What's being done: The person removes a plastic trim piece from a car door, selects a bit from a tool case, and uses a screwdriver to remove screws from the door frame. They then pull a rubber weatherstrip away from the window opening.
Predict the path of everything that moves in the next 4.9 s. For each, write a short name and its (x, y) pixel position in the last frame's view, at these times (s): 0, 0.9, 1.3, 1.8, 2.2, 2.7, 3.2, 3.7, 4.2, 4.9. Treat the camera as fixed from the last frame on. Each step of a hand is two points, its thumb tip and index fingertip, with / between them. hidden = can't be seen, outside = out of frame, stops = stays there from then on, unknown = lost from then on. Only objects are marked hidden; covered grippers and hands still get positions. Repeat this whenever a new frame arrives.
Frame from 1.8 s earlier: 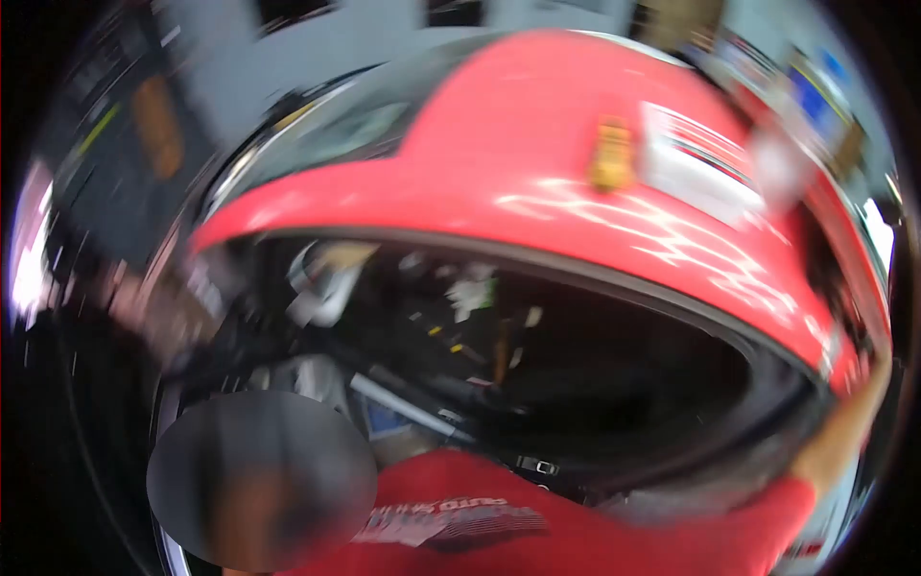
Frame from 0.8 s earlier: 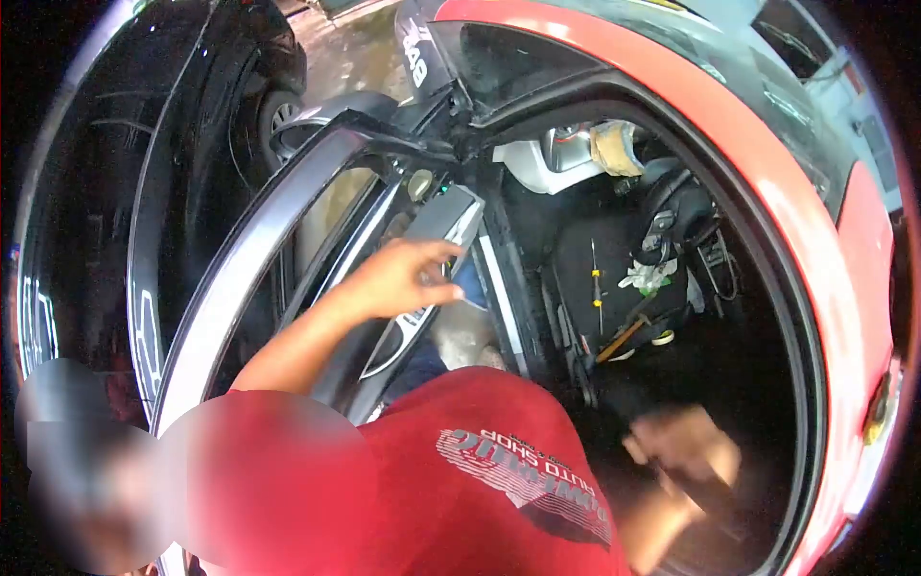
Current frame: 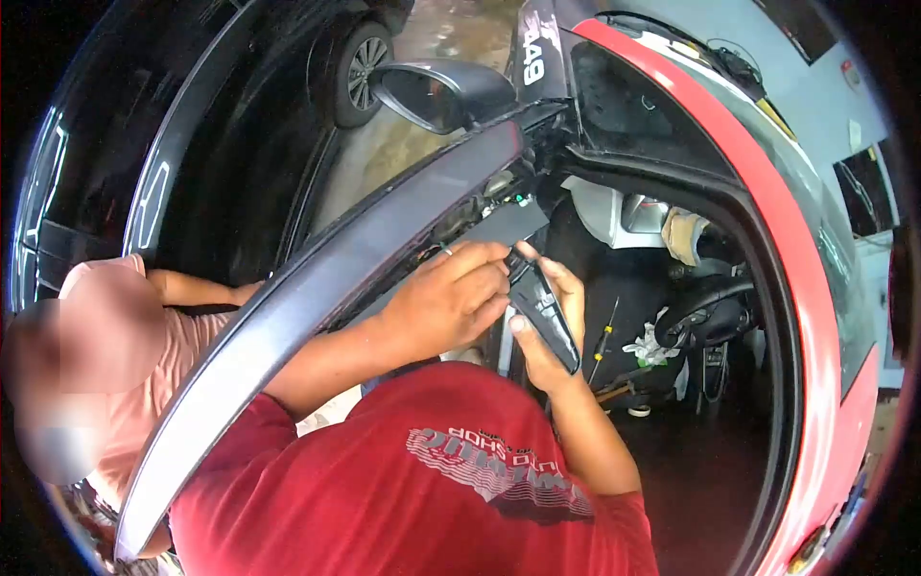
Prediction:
black plastic trim piece: (541, 307) (529, 271) (529, 210) (527, 199) (526, 189) hidden hidden hidden hidden hidden
left hand: (498, 301)/(497, 290) (480, 278)/(482, 232) (411, 204)/(411, 167) (419, 217)/(426, 176) (417, 212)/(424, 172) (410, 214)/(418, 175) (436, 212)/(440, 171) (486, 187)/(492, 154) (505, 163)/(507, 136) (518, 161)/(519, 125)
right hand: (510, 321)/(541, 259) (507, 281)/(525, 233) (507, 208)/(524, 180) (501, 189)/(515, 166) (496, 180)/(516, 158) (489, 184)/(511, 160) (493, 171)/(516, 155) (499, 170)/(516, 166) (498, 172)/(516, 169) (499, 174)/(518, 158)

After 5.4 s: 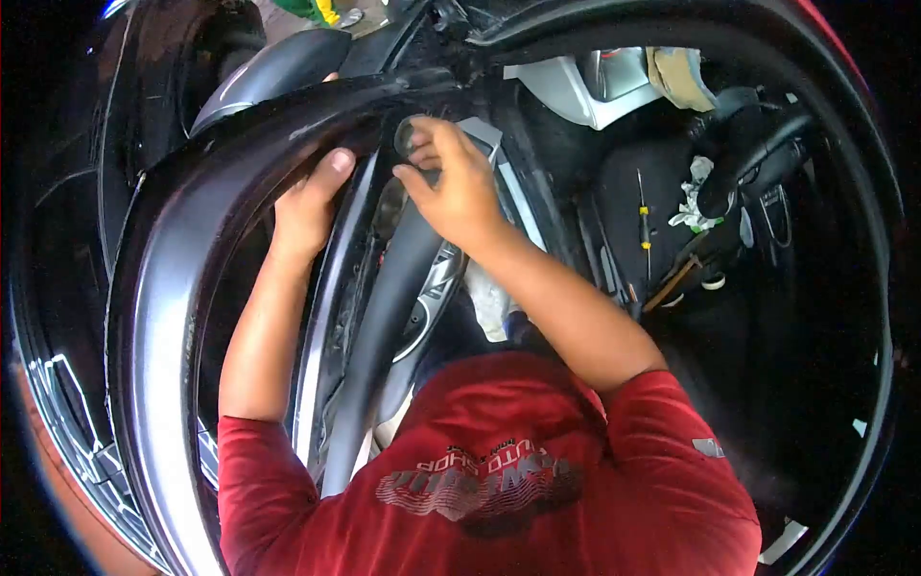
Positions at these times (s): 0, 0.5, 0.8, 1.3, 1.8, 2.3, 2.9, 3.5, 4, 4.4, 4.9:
black plastic trim piece: (368, 141) (359, 146) (352, 146) (371, 153) (380, 154) (388, 154) (390, 158) hidden hidden hidden hidden
left hand: (346, 152)/(334, 99) (327, 163)/(336, 120) (314, 166)/(325, 126) (347, 174)/(346, 113) (345, 157)/(311, 86) (369, 153)/(329, 89) (364, 145)/(343, 98) (365, 153)/(357, 122) (374, 160)/(354, 122) (369, 181)/(341, 112) (329, 185)/(297, 101)
right hand: (399, 170)/(413, 123) (369, 168)/(386, 124) (364, 168)/(379, 128) (357, 164)/(372, 122) (367, 162)/(368, 125) (368, 156)/(368, 121) (372, 159)/(365, 127) (376, 137)/(380, 110) (431, 175)/(435, 147) (384, 195)/(380, 131) (346, 173)/(354, 134)

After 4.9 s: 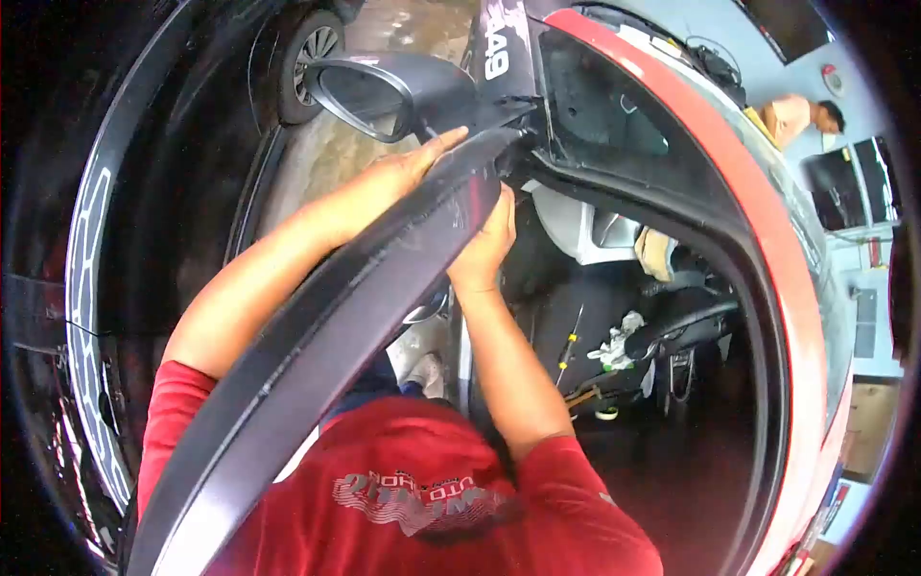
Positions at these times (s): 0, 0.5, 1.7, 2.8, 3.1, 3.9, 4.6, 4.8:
black plastic trim piece: hidden hidden (496, 174) (452, 200) (505, 254) (460, 228) (457, 256) (455, 252)
left hand: (446, 204)/(461, 131) (452, 206)/(465, 130) (444, 227)/(465, 157) (446, 229)/(470, 179) (442, 226)/(450, 178) (429, 217)/(433, 182) (426, 223)/(444, 171) (422, 225)/(442, 172)
right hand: (444, 201)/(474, 181) (450, 216)/(476, 184) (472, 178)/(493, 166) (443, 219)/(474, 201) (485, 257)/(518, 242) (445, 229)/(477, 220) stops

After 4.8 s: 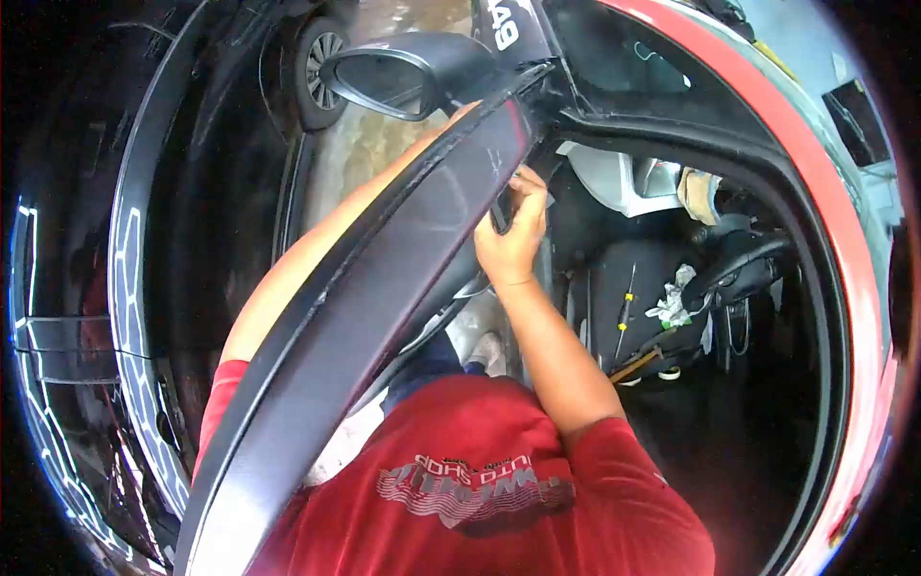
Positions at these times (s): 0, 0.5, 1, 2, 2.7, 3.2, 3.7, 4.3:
black plastic trim piece: (501, 212) (480, 206) (474, 194) (465, 173) hidden hidden hidden (476, 213)
left hand: (464, 190)/(475, 137) (459, 191)/(471, 134) (444, 197)/(460, 135) (476, 229)/(491, 160) (467, 233)/(485, 119) (475, 221)/(492, 107) (468, 229)/(478, 149) (473, 224)/(474, 155)
right hand: (483, 195)/(511, 180) (469, 190)/(493, 170) (459, 193)/(483, 171) (480, 152)/(487, 146) (479, 165)/(486, 151) (476, 162)/(486, 150) (478, 156)/(488, 150) (486, 162)/(488, 153)

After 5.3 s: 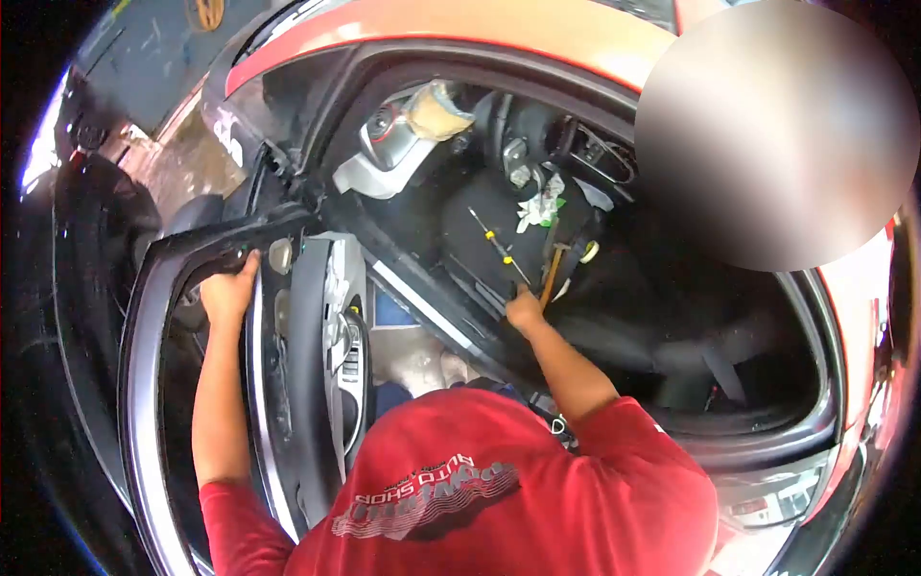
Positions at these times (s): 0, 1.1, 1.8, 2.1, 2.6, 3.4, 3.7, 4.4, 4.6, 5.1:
black plastic trim piece: (514, 292) hidden (439, 398) (439, 398) (439, 398) (439, 382) (430, 379) (510, 271) hidden hidden
left hand: (256, 253)/(235, 260) (255, 256)/(230, 275) (261, 255)/(232, 252) (261, 296)/(226, 280) (194, 341)/(183, 323) (224, 319)/(190, 314) (231, 327)/(191, 322) (255, 314)/(232, 296) (253, 330)/(232, 295) (529, 434)/(532, 368)
right hand: (513, 301)/(522, 280) (526, 313)/(532, 288) (541, 347)/(534, 324) (479, 359)/(477, 345) (448, 408)/(453, 411) (425, 394)/(436, 379) (417, 394)/(423, 381) (504, 277)/(513, 262) (480, 343)/(489, 322) (764, 456)/(793, 418)

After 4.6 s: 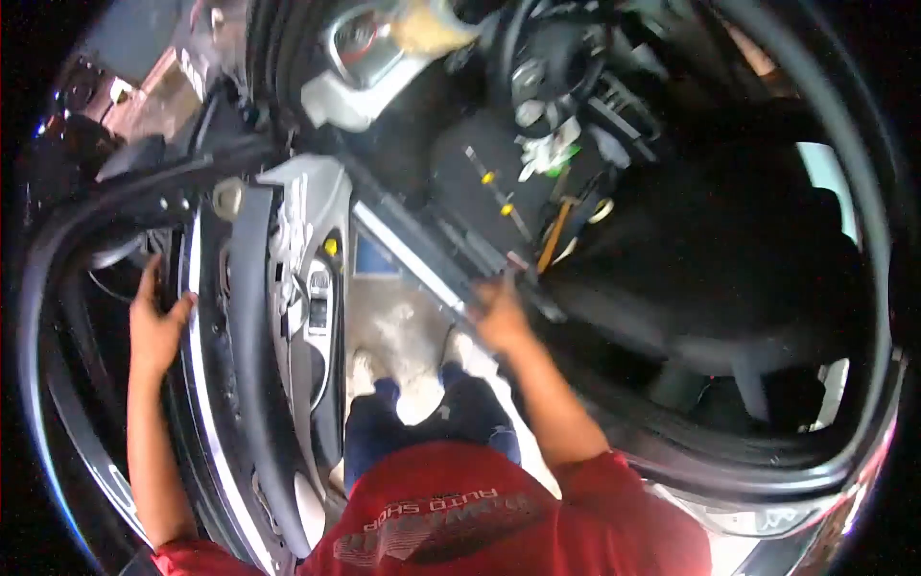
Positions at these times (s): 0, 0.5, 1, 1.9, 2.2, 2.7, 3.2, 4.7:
white plastic bit case with red label: hidden hidden hidden (596, 537) (453, 422) (429, 413) (438, 407) (384, 476)
left hand: (183, 297)/(162, 254) outside unknown

